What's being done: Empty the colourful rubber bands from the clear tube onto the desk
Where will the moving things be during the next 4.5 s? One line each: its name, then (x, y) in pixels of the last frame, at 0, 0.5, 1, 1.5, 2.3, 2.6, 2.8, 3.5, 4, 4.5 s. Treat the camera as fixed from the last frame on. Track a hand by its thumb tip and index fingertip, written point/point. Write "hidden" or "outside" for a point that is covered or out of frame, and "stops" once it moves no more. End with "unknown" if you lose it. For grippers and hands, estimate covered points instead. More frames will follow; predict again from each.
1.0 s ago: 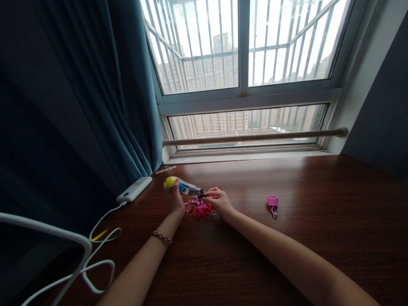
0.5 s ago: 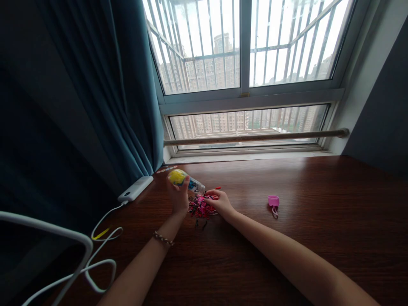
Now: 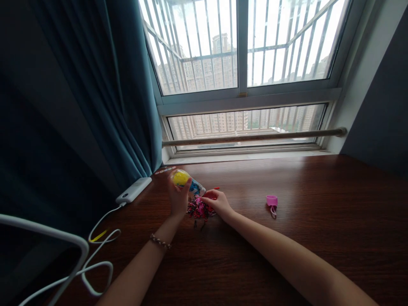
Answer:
left hand: (191, 178)/(179, 170) (190, 177)/(180, 171) (189, 176)/(179, 171) (188, 178)/(178, 173) (182, 179)/(180, 178) unknown
right hand: (202, 198)/(203, 197) (204, 197)/(208, 199) (204, 197)/(208, 193) (203, 197)/(205, 189) (201, 200)/(200, 197) (201, 201)/(201, 198) (204, 196)/(203, 200) (206, 199)/(204, 193) (204, 197)/(205, 186) (200, 201)/(198, 191)

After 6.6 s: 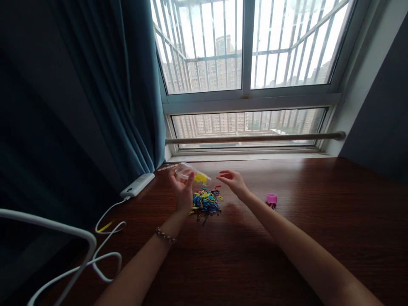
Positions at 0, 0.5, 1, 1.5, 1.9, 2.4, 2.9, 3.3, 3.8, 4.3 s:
clear plastic tube: (193, 174) (195, 178) (194, 180) (196, 181) (196, 180) (192, 179) (188, 161) (199, 164) (209, 175) (224, 173)
pink cap with loop: (272, 199) (272, 199) (272, 199) (272, 199) (272, 199) (272, 199) (272, 199) (272, 199) (260, 184) (247, 180)
left hand: (194, 174)/(180, 167) (195, 174)/(186, 167) (187, 176)/(184, 178) (189, 175)/(186, 173) (189, 175)/(184, 170) (198, 176)/(185, 165) (189, 156)/(180, 147) (197, 158)/(190, 155) (207, 165)/(202, 170) (216, 162)/(214, 167)
right hand: (219, 178)/(219, 174) (261, 192)/(258, 188) (202, 195)/(200, 179) (204, 194)/(199, 187) (206, 192)/(207, 191) (210, 200)/(210, 192) (240, 185)/(244, 185) (263, 194)/(262, 190) (257, 194)/(252, 180) (239, 186)/(237, 161)

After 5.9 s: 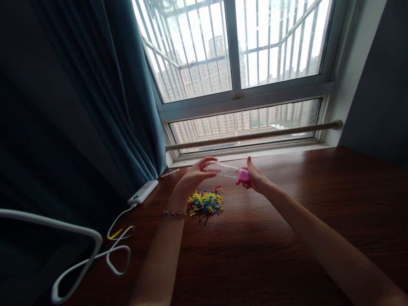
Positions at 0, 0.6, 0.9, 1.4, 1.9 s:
clear plastic tube: (224, 171) (223, 166) (223, 168) (228, 169) (233, 173)
pink cap with loop: (244, 175) (239, 165) (240, 167) (244, 170) (238, 164)
left hand: (216, 176)/(217, 160) (213, 164)/(213, 164) (213, 164)/(214, 165) (220, 172)/(217, 163) (231, 187)/(229, 175)
right hand: (249, 156)/(237, 171) (246, 155)/(242, 164) (242, 159)/(243, 158) (239, 163)/(240, 170) (239, 160)/(240, 166)

